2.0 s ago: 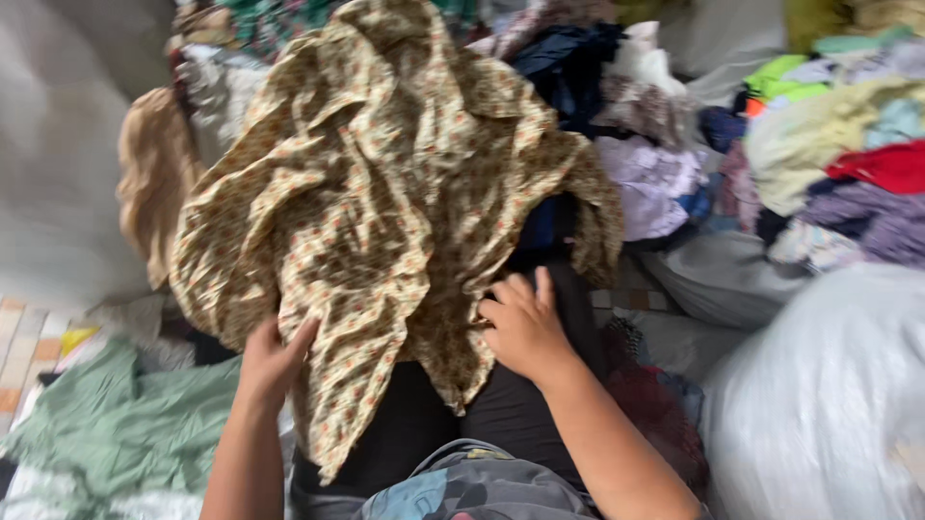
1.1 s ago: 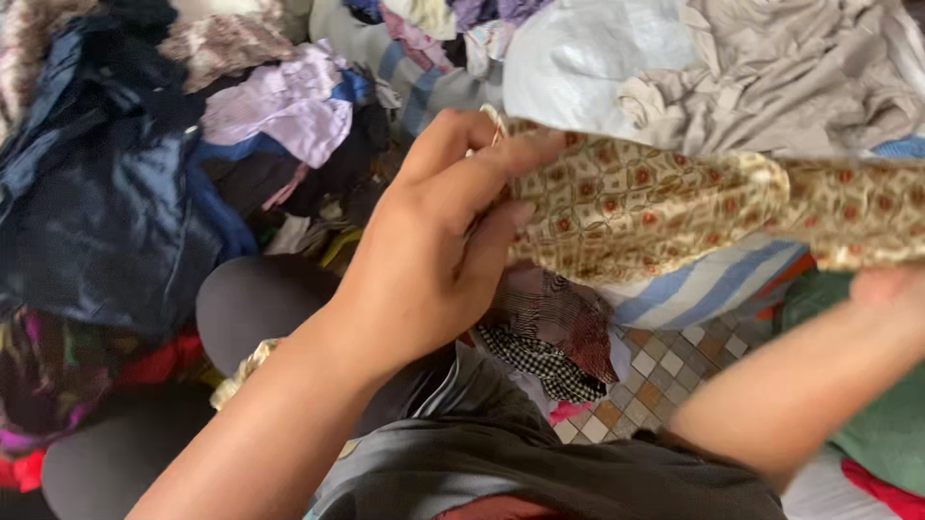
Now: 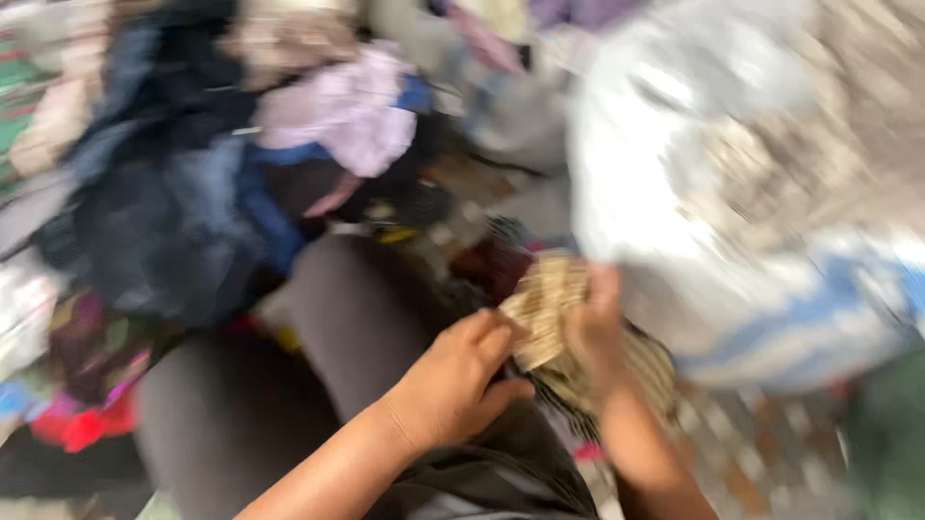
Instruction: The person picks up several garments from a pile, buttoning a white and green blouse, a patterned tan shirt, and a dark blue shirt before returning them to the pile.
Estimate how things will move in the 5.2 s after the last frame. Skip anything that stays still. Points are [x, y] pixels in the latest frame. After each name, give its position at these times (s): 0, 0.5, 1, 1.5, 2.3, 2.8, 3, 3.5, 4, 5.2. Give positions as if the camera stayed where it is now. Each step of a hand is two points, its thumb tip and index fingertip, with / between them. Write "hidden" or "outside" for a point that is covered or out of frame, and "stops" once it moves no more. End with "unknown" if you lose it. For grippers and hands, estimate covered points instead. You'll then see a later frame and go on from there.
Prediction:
tan patterned shirt: [571, 332] [521, 278] stops
dark blue button-up shirt: [159, 202] [159, 202] [167, 191] [172, 273] [89, 304] [145, 321] [105, 383] [110, 234] [149, 235] outside
left hand: [533, 391]/[532, 341] [177, 408]/[199, 384] [164, 397]/[185, 378] [192, 361]/[192, 331] [4, 465]/outside outside/[193, 471] outside outside [117, 354]/[107, 363] outside
right hand: [569, 297]/[575, 273] [402, 264]/[395, 245] [238, 126]/[243, 129] [256, 465]/[279, 460] [281, 143]/[283, 113] unknown

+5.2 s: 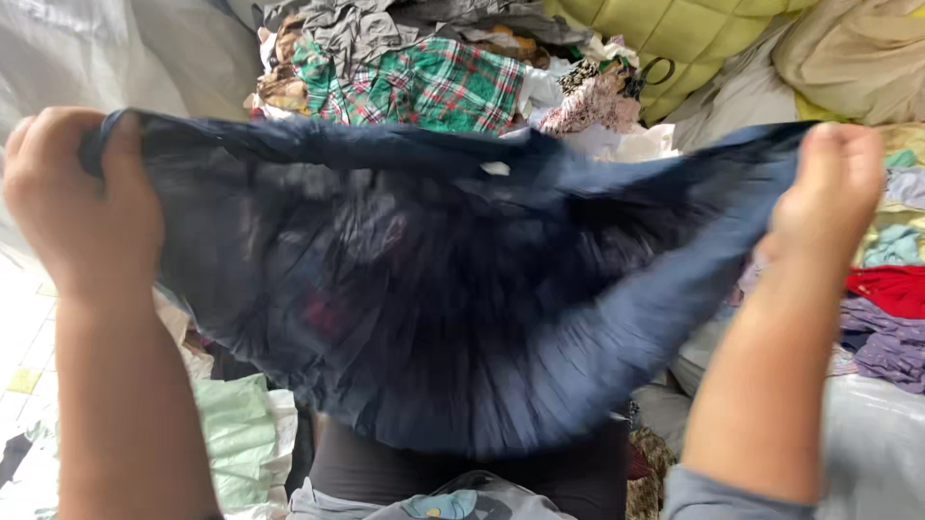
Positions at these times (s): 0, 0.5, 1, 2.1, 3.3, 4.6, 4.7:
dark blue button-up shirt: [455, 282] [418, 292] [424, 322] [393, 356] [370, 363] [362, 365] [362, 366]
left hand: [136, 131]/[116, 141] [355, 381]/[346, 342] [142, 280]/[188, 282] [351, 446]/[332, 471] [349, 447]/[350, 448] [381, 445]/[371, 446] [384, 446]/[378, 446]
right hand: [810, 144]/[809, 144] [454, 348]/[458, 347] [679, 256]/[664, 257] [412, 441]/[395, 432] [380, 434]/[389, 442] [377, 432]/[383, 434] [378, 429]/[384, 434]

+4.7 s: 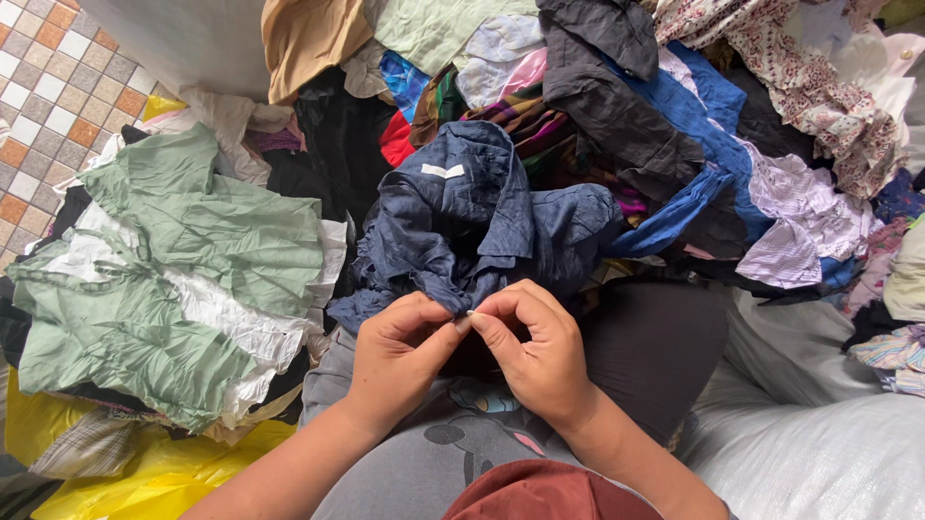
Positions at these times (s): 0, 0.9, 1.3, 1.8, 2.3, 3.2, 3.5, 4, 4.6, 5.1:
dark blue button-up shirt: [465, 231] [466, 229] [475, 219] [468, 244] [657, 134] [737, 96] [667, 25] [644, 38] [641, 61] [630, 61]
left hand: [466, 325]/[460, 322] [467, 315]/[471, 321] [474, 290]/[463, 299] [433, 185]/[400, 149] [575, 45]/outside outside outside [534, 251]/[550, 209] [548, 266]/[539, 248] [564, 150]/[558, 130]
right hand: [471, 309]/[475, 315] [481, 300]/[473, 308] [484, 291]/[487, 310] [530, 182]/[540, 165] [878, 93]/[885, 65] outside outside [642, 231]/[652, 195] [594, 250]/[593, 244] [615, 180]/[618, 179]

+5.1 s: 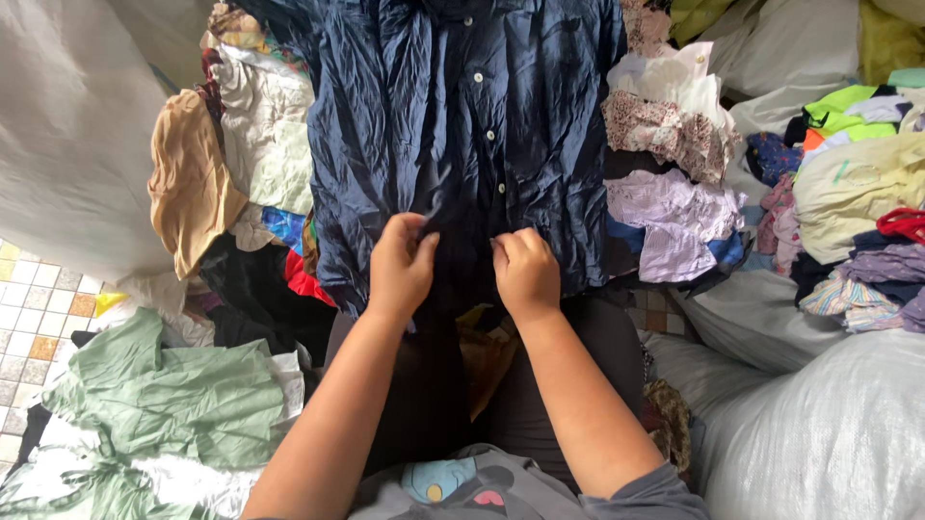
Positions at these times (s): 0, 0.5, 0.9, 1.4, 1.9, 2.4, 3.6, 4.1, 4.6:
left hand: [435, 237]/[423, 223] [429, 248]/[420, 239] [448, 264]/[436, 249] [430, 254]/[432, 245] [434, 260]/[438, 248] [441, 256]/[442, 251] [451, 225]/[443, 224] [459, 242]/[429, 210] [423, 214]/[421, 209]
right hand: [495, 243]/[496, 241] [459, 247]/[458, 247] [450, 250]/[447, 252] [448, 249]/[449, 251] [448, 248]/[448, 253] [450, 250]/[449, 255] [480, 208]/[495, 203] [468, 212]/[476, 212] [457, 213]/[463, 216]

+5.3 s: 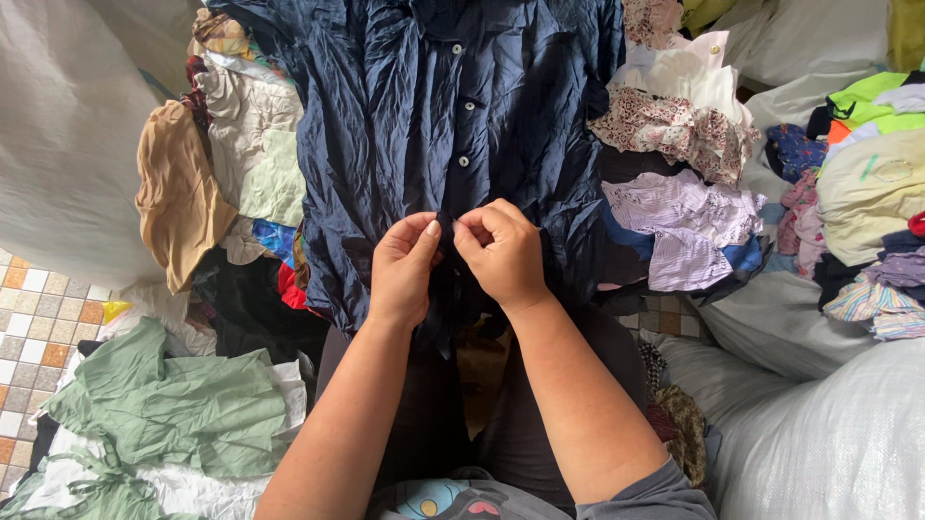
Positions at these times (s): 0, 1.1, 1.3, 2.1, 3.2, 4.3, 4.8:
dark blue button-up shirt: [451, 156] [451, 161] [451, 164] [447, 158] [439, 138] stops
left hand: [434, 224]/[435, 216] [446, 230]/[450, 219] [458, 232]/[448, 218] [442, 210]/[436, 202] [429, 187]/[434, 183] [451, 190]/[444, 186] [428, 179]/[431, 172]
right hand: [458, 220]/[462, 227] [461, 223]/[462, 228] [459, 223]/[457, 226] [456, 229]/[462, 239] [451, 186]/[452, 183] [462, 188]/[457, 194] [458, 192]/[462, 203]

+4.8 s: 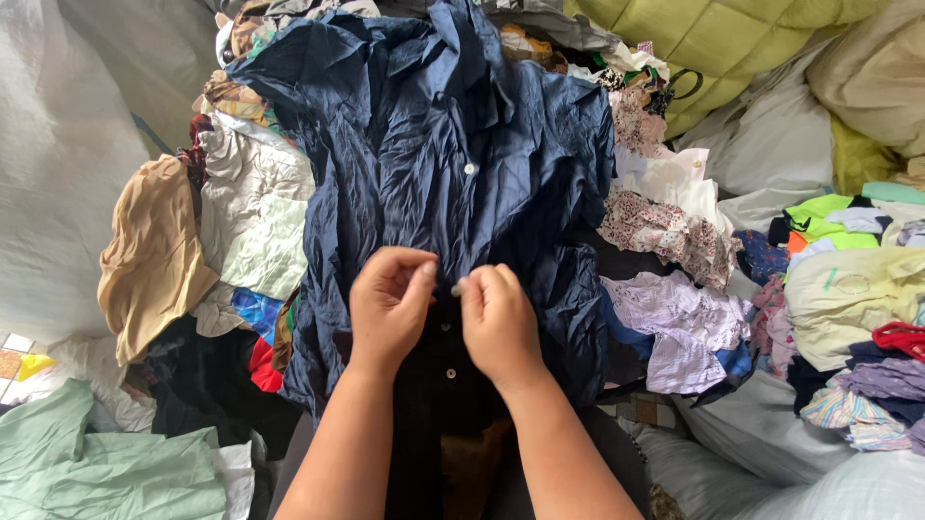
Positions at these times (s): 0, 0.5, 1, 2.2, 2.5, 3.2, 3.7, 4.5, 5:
dark blue button-up shirt: [451, 228] [453, 234] [451, 227] [451, 226] [449, 252] outside outside outside outside
left hand: [439, 264]/[443, 257] [454, 266]/[440, 247] [430, 240]/[435, 234] [445, 243]/[444, 237] [354, 287]/[297, 281] unknown
right hand: [467, 279]/[469, 290] [462, 248]/[459, 240] [458, 242]/[459, 242] [473, 238]/[465, 243] [540, 310]/[591, 309] [263, 330]/[271, 237] outside [203, 446]/[197, 430] [539, 200]/[527, 147]

